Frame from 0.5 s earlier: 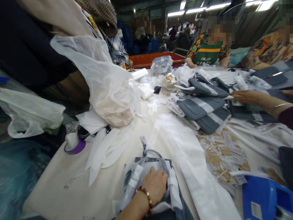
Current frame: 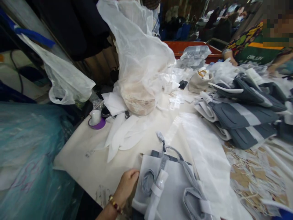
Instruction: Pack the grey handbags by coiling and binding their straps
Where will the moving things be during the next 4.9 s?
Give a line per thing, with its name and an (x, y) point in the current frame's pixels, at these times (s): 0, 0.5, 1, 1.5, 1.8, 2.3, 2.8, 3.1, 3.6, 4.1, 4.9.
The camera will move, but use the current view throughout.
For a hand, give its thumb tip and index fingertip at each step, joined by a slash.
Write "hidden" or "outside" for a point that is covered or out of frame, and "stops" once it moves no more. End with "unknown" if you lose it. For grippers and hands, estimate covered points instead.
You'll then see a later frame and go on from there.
grey handbag with wrapped straps: (166, 193) (167, 194) (174, 202) (178, 209) (174, 211) (177, 211) (177, 210) (176, 209) (175, 206) (178, 209) (175, 201)
left hand: (137, 171)/(140, 174) (146, 172)/(143, 177) (152, 172)/(147, 176) outside/(149, 206) outside/(154, 214) outside/(149, 205) outside outside outside outside/(149, 207) (160, 193)/(155, 175)

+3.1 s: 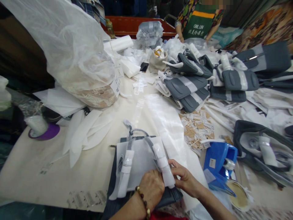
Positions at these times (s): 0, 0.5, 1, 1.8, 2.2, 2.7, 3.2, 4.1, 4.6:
grey handbag with wrapped straps: (142, 175) (143, 173) (145, 174) (142, 169) (138, 171) (140, 169) stops
left hand: (157, 180)/(161, 180) (152, 214)/(153, 184) outside/(117, 185) (127, 169)/(124, 158) (116, 181)/(119, 167) (113, 208)/(119, 178) (115, 194)/(114, 187) (115, 192)/(115, 184) (116, 203)/(115, 185)
right hand: (168, 181)/(163, 183) (174, 175)/(166, 177) (179, 204)/(169, 179) (162, 192)/(160, 179) (158, 191)/(158, 179) (159, 189)/(156, 176) (157, 183)/(162, 182) (153, 154)/(157, 149) (163, 166)/(161, 167)

